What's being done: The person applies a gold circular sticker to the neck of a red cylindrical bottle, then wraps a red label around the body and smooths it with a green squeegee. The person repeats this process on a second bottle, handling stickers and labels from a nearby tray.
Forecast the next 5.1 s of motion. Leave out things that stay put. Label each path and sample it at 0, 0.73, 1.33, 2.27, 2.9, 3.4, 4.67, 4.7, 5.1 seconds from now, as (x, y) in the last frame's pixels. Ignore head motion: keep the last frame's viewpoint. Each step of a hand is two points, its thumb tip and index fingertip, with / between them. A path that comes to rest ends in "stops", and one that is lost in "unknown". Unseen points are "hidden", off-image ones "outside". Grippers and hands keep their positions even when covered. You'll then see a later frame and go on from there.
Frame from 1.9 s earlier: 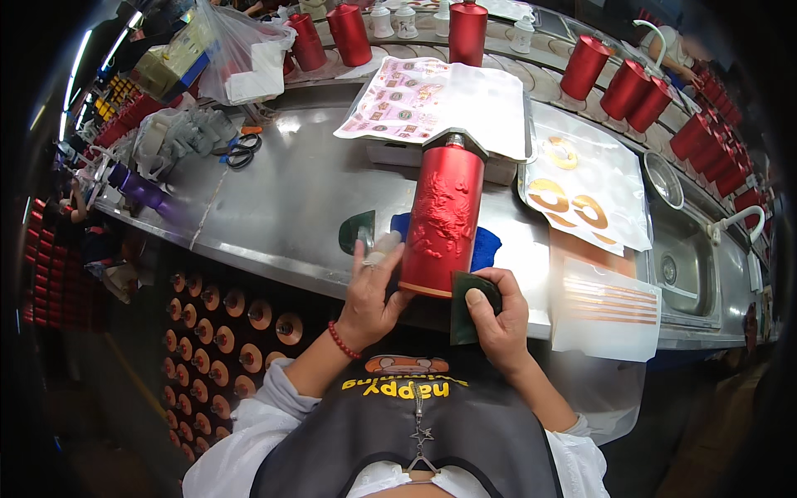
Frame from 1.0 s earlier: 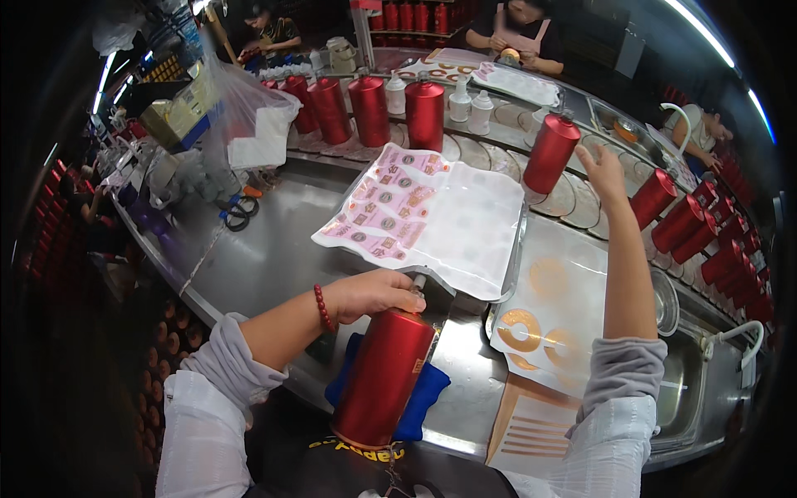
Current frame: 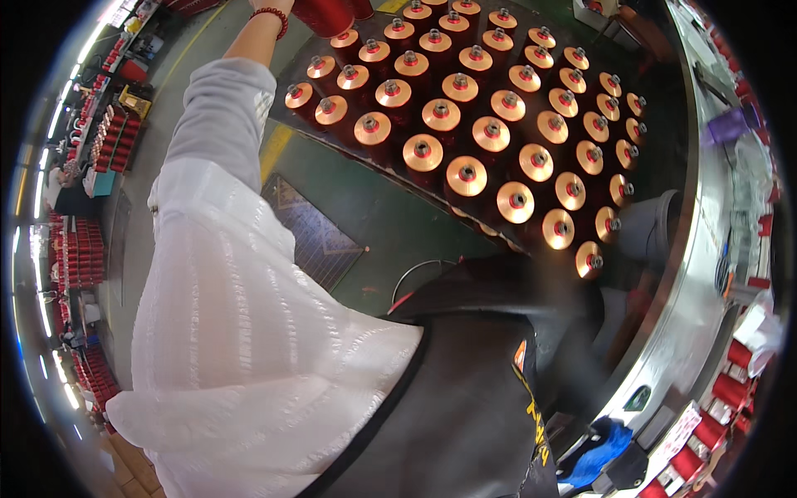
red cylindrical bottle: (324, 15) (352, 1) (369, 1) (411, 4) stops
red cylindrical bottle: (360, 7) hidden hidden (710, 444) (697, 450) (665, 407) (677, 442) stops
green squeegee: hidden hidden hidden (640, 482) (665, 480) hidden hidden hidden hidden
left hand: outside (375, 7)/(364, 10) outside (653, 377)/(665, 371) (672, 392)/(673, 394) (682, 427)/(697, 396) (680, 431)/(685, 420) stops
right hand: (602, 422)/(608, 418) (612, 403)/(617, 404) (621, 376)/(628, 375) (664, 465)/(671, 465) (670, 458)/(676, 459) (634, 489)/(641, 487) outside outside outside

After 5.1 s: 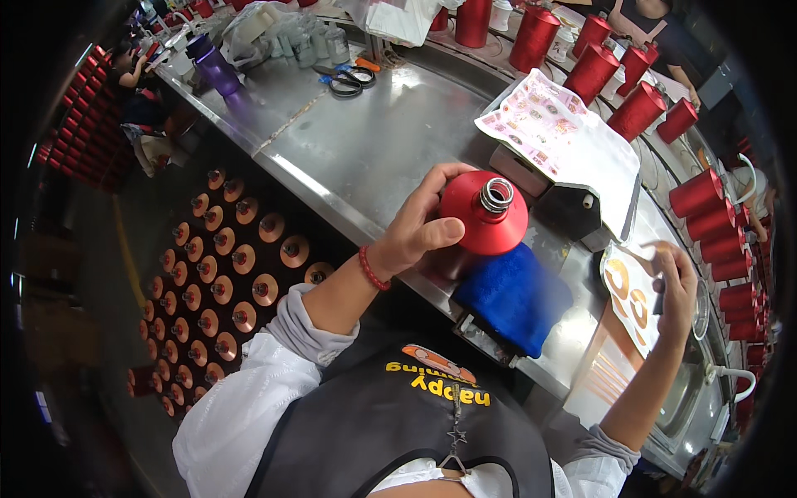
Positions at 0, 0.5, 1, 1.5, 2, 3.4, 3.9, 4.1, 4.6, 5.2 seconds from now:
red cylindrical bottle: (476, 224) (469, 220) (478, 171) (478, 171) (478, 171) (478, 171) (478, 171) (442, 150) (454, 156) (469, 163)
green squeegee: hidden hidden hidden hidden hidden hidden hidden hidden (513, 180) (521, 203)
gold ring sticker: (639, 259) (520, 179) (517, 189) (467, 195) (472, 194) (497, 149) (487, 152) (481, 153) (471, 148) (474, 149)
left hand: (463, 224)/(481, 168) (455, 190)/(480, 157) (466, 200)/(475, 178) (469, 206)/(464, 181) (459, 181)/(454, 175) (472, 107)/(466, 107) (433, 144)/(434, 135) (451, 169)/(441, 124) (445, 153)/(444, 116) (444, 156)/(444, 120)
right hand: (665, 252)/(659, 248) (544, 198)/(538, 205) (535, 215)/(534, 211) (509, 230)/(515, 215) (496, 220)/(506, 218) (518, 167)/(519, 181) (512, 137)/(508, 158) (506, 134)/(503, 155) (506, 132)/(495, 133) (524, 182)/(528, 174)

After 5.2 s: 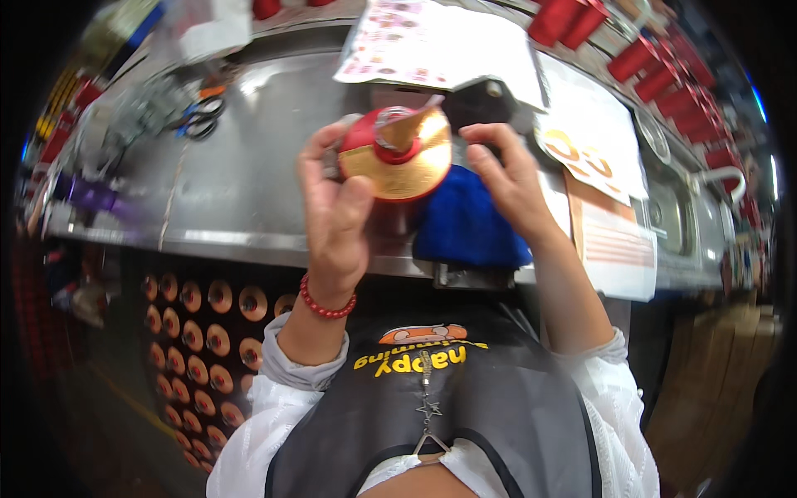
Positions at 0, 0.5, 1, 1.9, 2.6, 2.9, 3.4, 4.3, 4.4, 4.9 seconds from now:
red cylindrical bottle: (395, 172) (416, 178) stops
gold ring sticker: (398, 162) (449, 124) stops
gold-striped decal sheets: hidden hidden hidden hidden hidden hidden hidden (520, 229) (509, 234) (500, 246)
left hand: (360, 183)/(335, 126) (455, 347)/(461, 332) (545, 299)/(543, 299) (456, 173)/(447, 163) (449, 177)/(442, 169) (452, 177)/(447, 170) (448, 175)/(444, 168) (474, 262)/(471, 253) (480, 268)/(479, 252) (476, 269)/(485, 237)
right hand: (466, 150)/(463, 135) (537, 230)/(553, 205) (547, 295)/(542, 290) (538, 236)/(528, 232) (514, 228)/(508, 230) (508, 227)/(506, 222) (516, 219)/(511, 211) (528, 247)/(503, 224) (520, 248)/(502, 225) (503, 264)/(500, 241)

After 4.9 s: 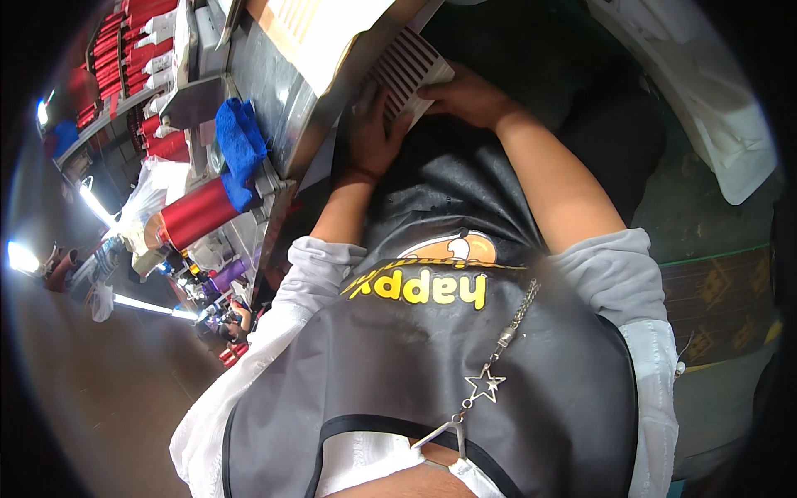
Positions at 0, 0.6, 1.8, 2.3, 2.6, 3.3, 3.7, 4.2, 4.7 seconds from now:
gold-striped decal sheets: (408, 72) (412, 85) (416, 84) (417, 87) (405, 84) (429, 97) (533, 112) (629, 155) (624, 146)
left hand: (412, 116)/(384, 82) (378, 109)/(370, 77) (401, 113)/(390, 89) (390, 108)/(386, 94) (370, 124)/(368, 119) (439, 172)/(438, 164) (444, 115)/(463, 102) (540, 156)/(547, 155) (544, 156)/(555, 153)
right hand: (418, 90)/(407, 65) (409, 87)/(404, 67) (408, 88)/(406, 64) (413, 87)/(413, 64) (398, 69)/(401, 51) (471, 93)/(460, 96) (605, 192)/(587, 166) (651, 219)/(647, 187) (648, 228)/(643, 199)

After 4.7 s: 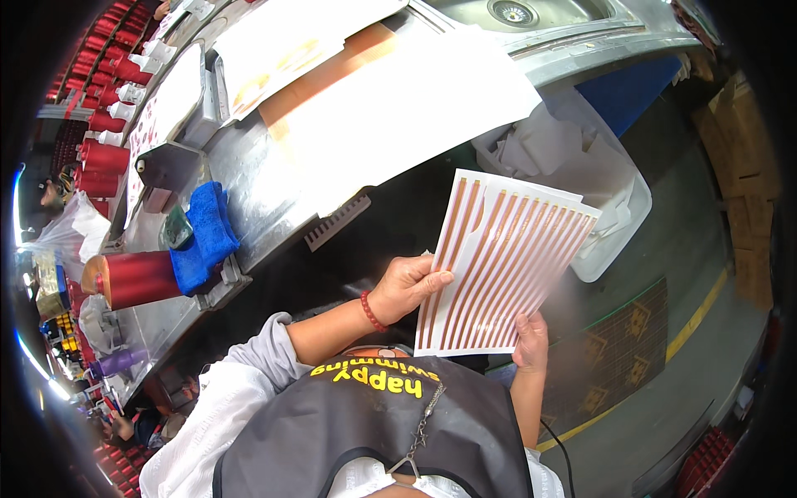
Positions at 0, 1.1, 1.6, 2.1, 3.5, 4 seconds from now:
green squeegee: (177, 230) (177, 230) (177, 230) (177, 230) (174, 224) (158, 183)
gold-striped decal sheets: (501, 264) (584, 49) outside stops
left hand: (449, 276)/(454, 274) (420, 244)/(417, 214) (335, 238)/(329, 217) (321, 244)/(314, 228) (206, 366)/(210, 345) (113, 300)/(112, 267)
right hand: (521, 316)/(515, 298) (628, 105)/(618, 87) (646, 51)/(642, 47) (626, 331)/(622, 330) (193, 222)/(184, 189) (165, 168)/(169, 155)

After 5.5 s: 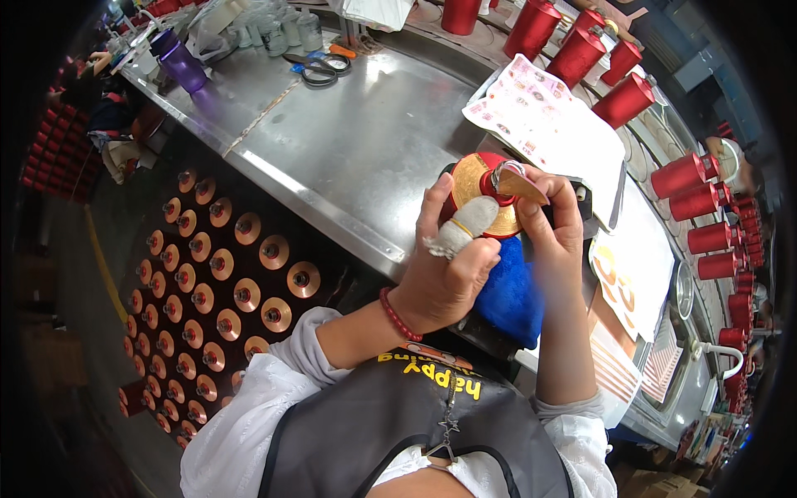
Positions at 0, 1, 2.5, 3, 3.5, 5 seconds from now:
red cylindrical bottle: (479, 214) (480, 212) (477, 218) (481, 220) (475, 221) (454, 208)
gold ring sticker: (491, 190) (494, 197) (487, 206) (488, 208) (484, 211) (463, 200)
left hand: (494, 255)/(495, 242) (489, 227)/(467, 182) (474, 222)/(457, 161) (485, 260)/(485, 250) (488, 275)/(483, 264) (447, 217)/(447, 159)
right hand: (525, 198)/(529, 196) (522, 208)/(530, 203) (521, 205)/(528, 205) (512, 220)/(525, 214) (530, 190)/(516, 179) (478, 221)/(495, 171)

